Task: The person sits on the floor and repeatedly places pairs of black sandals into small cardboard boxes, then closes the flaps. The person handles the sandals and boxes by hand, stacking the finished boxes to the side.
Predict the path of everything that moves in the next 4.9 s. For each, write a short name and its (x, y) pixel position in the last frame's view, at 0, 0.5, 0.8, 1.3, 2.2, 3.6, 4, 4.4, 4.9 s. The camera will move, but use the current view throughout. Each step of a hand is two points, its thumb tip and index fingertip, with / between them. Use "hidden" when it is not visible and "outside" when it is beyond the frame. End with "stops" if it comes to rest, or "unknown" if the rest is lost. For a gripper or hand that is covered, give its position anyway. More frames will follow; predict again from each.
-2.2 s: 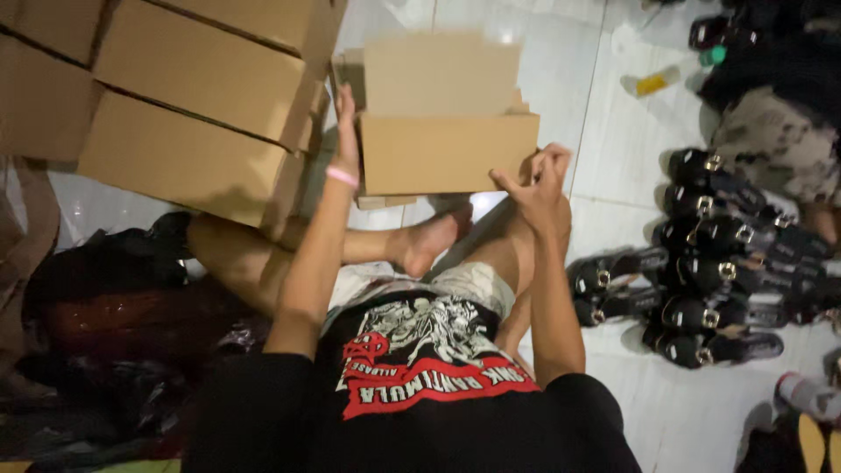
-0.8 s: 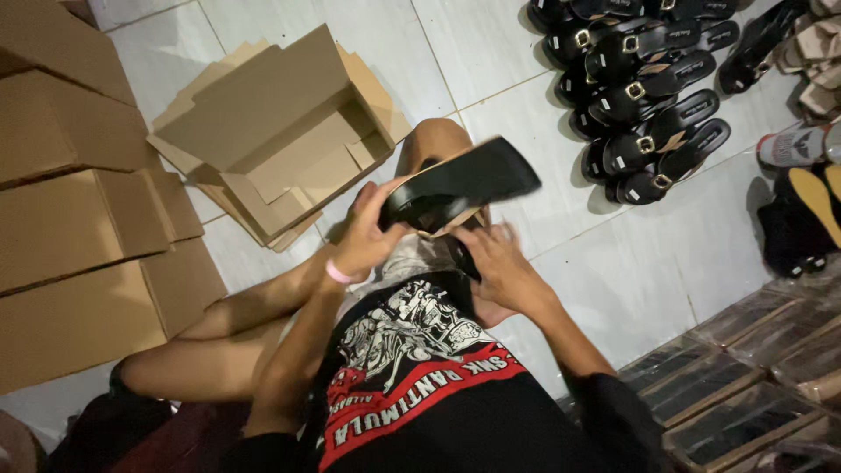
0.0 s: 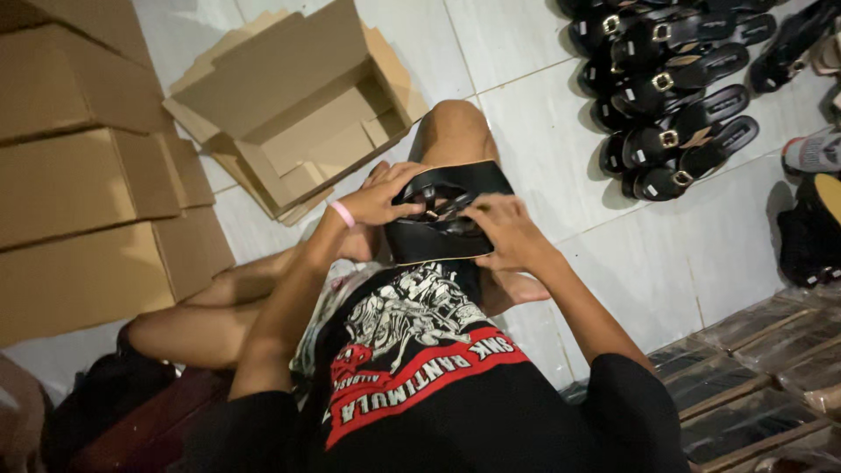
brown cardboard shoe box: (302, 118) (302, 118) (302, 118) (302, 118) (302, 118) (307, 108) (299, 106) (290, 108) (279, 121)
black sandal with gold buckle: (449, 188) (453, 193) (452, 195) (429, 186) (311, 125) (249, 120) stops
black sandal with gold buckle: (440, 238) (453, 238) (450, 238) (431, 225) (333, 158) (291, 140) stops
left hand: (418, 213)/(429, 171) (424, 272)/(425, 179) (422, 275)/(420, 186) (414, 267)/(403, 185) (333, 178)/(300, 103) (289, 169)/(259, 122) (305, 165)/(254, 121) (300, 160)/(252, 120) (298, 156)/(213, 128)
right hand: (479, 261)/(465, 214) (469, 263)/(465, 201) (486, 257)/(466, 179) (476, 226)/(441, 173) (394, 165)/(348, 100) (393, 130)/(379, 69) (378, 124)/(381, 66) (325, 102)/(315, 53) (287, 90)/(256, 50)

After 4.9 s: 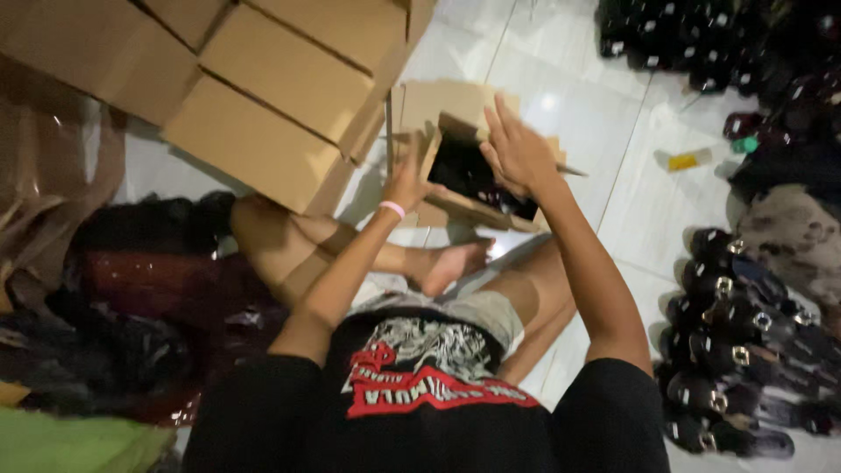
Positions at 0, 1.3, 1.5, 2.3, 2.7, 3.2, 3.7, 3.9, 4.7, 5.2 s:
brown cardboard shoe box: (486, 173) (482, 172) (472, 169) outside (333, 4) stops
brown cardboard shoe box: hidden hidden hidden (482, 175) (482, 175) (477, 175) (556, 115) (572, 117) (486, 177) (485, 177)
left hand: (444, 192)/(411, 131) (447, 207)/(454, 195) (437, 210)/(430, 198) outside (370, 49)/(330, 33) (436, 204)/(451, 204) (457, 228)/(478, 200) (457, 221)/(463, 185) (449, 183)/(458, 176) (447, 182)/(459, 174)
right hand: (485, 151)/(490, 115) (490, 232)/(487, 200) (487, 223)/(500, 152) (511, 262)/(524, 241) (500, 262)/(508, 248) (477, 260)/(482, 244) (526, 216)/(529, 218) (544, 219)/(549, 201) (534, 201)/(552, 191) (508, 202)/(512, 195)

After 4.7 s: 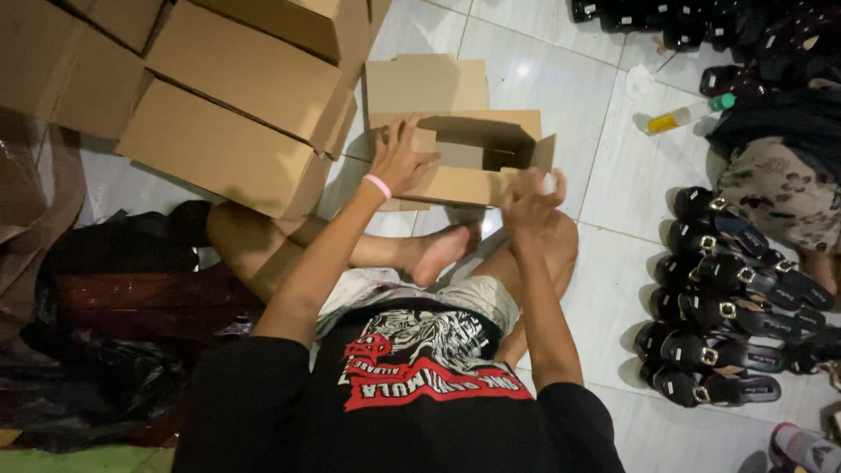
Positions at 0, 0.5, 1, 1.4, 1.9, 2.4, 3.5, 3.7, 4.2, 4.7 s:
brown cardboard shoe box: (467, 158) (465, 158) (468, 158) (470, 160) (456, 129) (463, 153) stops
black sandal with gold buckle: hidden hidden hidden hidden hidden hidden hidden hidden (815, 298) (780, 293)
black sandal with gold buckle: hidden hidden hidden hidden hidden hidden hidden hidden (807, 321) (781, 323)
left hand: (429, 167)/(438, 159) (428, 166)/(438, 157) (439, 166)/(425, 163) (420, 134)/(408, 116) (407, 56)/(404, 93) (433, 230)/(446, 221) (531, 269)/(531, 246) (513, 261)/(517, 238) (495, 258)/(502, 232) (469, 266)/(484, 242)
right hand: (517, 179)/(534, 167) (491, 182)/(495, 174) (494, 162)/(533, 132) (506, 159)/(537, 138) (513, 187)/(509, 166) (534, 225)/(553, 212) (656, 426)/(625, 406) (644, 376)/(620, 360) (797, 346)/(812, 346) (741, 287)/(742, 291)

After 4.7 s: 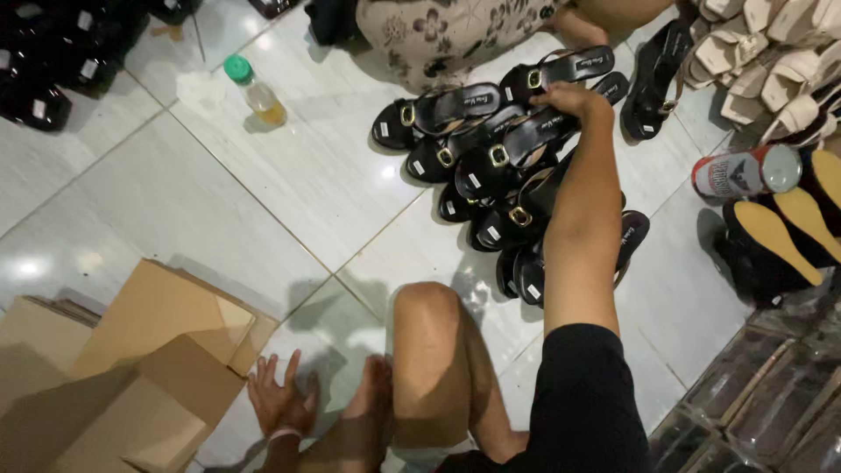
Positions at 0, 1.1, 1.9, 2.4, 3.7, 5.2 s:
black sandal with gold buckle: (555, 75) (330, 378) (273, 381) (273, 363) (284, 362) (92, 393)
black sandal with gold buckle: (585, 100) (368, 385) (301, 426) (284, 409) (306, 396) (124, 432)
left hand: (315, 377)/(296, 350) (309, 394)/(309, 355) (252, 403)/(244, 366) (252, 378)/(237, 337) (306, 415)/(262, 349) (159, 425)/(57, 382)
right hand: (524, 105)/(534, 97) (332, 430)/(350, 393) (351, 419)/(309, 392) (333, 387)/(299, 364) (318, 360)/(281, 310) (211, 377)/(105, 327)

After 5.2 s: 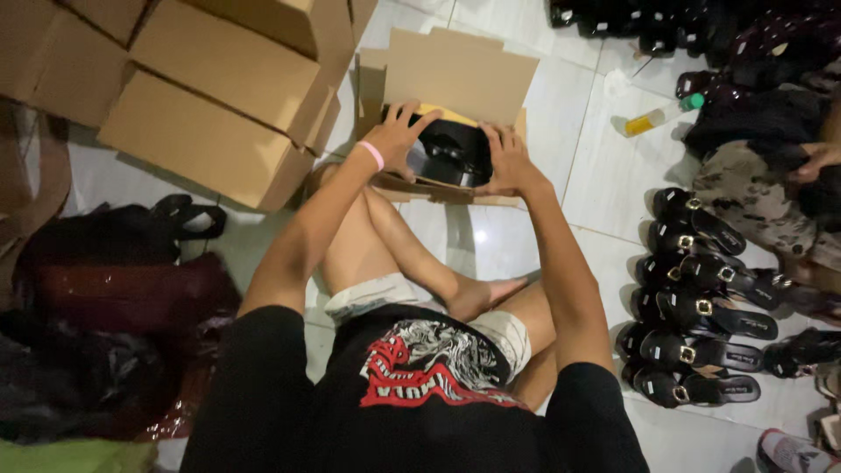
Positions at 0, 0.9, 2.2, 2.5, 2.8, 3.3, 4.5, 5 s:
brown cardboard shoe box: (453, 125) (453, 125) (466, 147) (464, 146) (460, 147) (460, 150) (460, 149) (376, 131)
black sandal with gold buckle: (444, 134) (449, 153) (464, 146) (464, 146) (464, 146) hidden hidden hidden
black sandal with gold buckle: (440, 164) (440, 183) (451, 169) (451, 169) (451, 169) hidden hidden hidden
left hand: (406, 181)/(437, 112) (407, 183)/(417, 136) (410, 191)/(397, 127) (415, 180)/(400, 116) (417, 178)/(401, 113) (410, 174)/(383, 119) (423, 184)/(434, 174) (394, 174)/(346, 172)
right hand: (468, 195)/(484, 120) (472, 186)/(475, 158) (480, 195)/(521, 140) (481, 178)/(514, 140) (451, 106)/(458, 42) (469, 192)/(454, 166) (469, 199)/(470, 143) (420, 207)/(447, 141)

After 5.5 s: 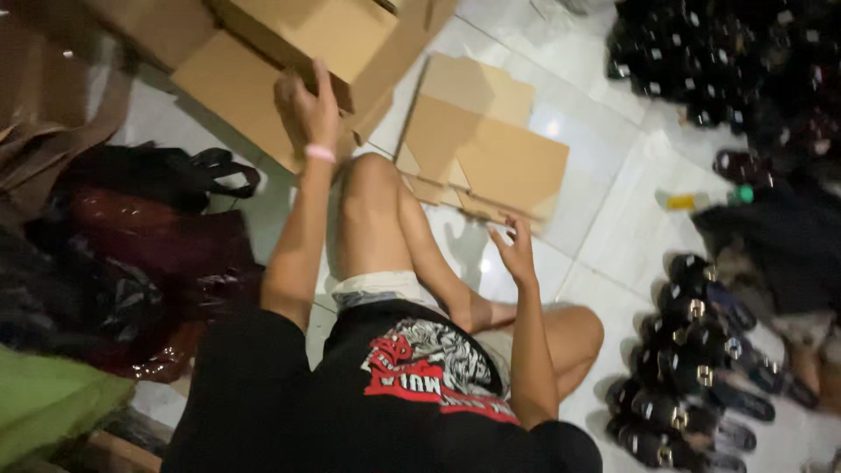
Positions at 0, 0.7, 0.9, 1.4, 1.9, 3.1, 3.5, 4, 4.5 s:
brown cardboard shoe box: (309, 37) (289, 21) stops
brown cardboard shoe box: (489, 160) (498, 157) (518, 161) (521, 164) (578, 148) (507, 165) stops
left hand: (325, 60)/(288, 60) (448, 184)/(466, 184) (452, 176)/(484, 176) (449, 213)/(498, 205) (456, 248)/(501, 200) (478, 167)/(488, 166) (476, 170)/(489, 172) (486, 183)/(479, 168) (483, 178)/(481, 147)
right hand: (488, 229)/(500, 211) (487, 264)/(499, 245) (494, 245)/(507, 221) (488, 272)/(496, 246) (536, 220)/(537, 219) (561, 191)/(575, 173) (524, 195)/(532, 183) (546, 183)/(573, 161) (531, 179)/(572, 158)

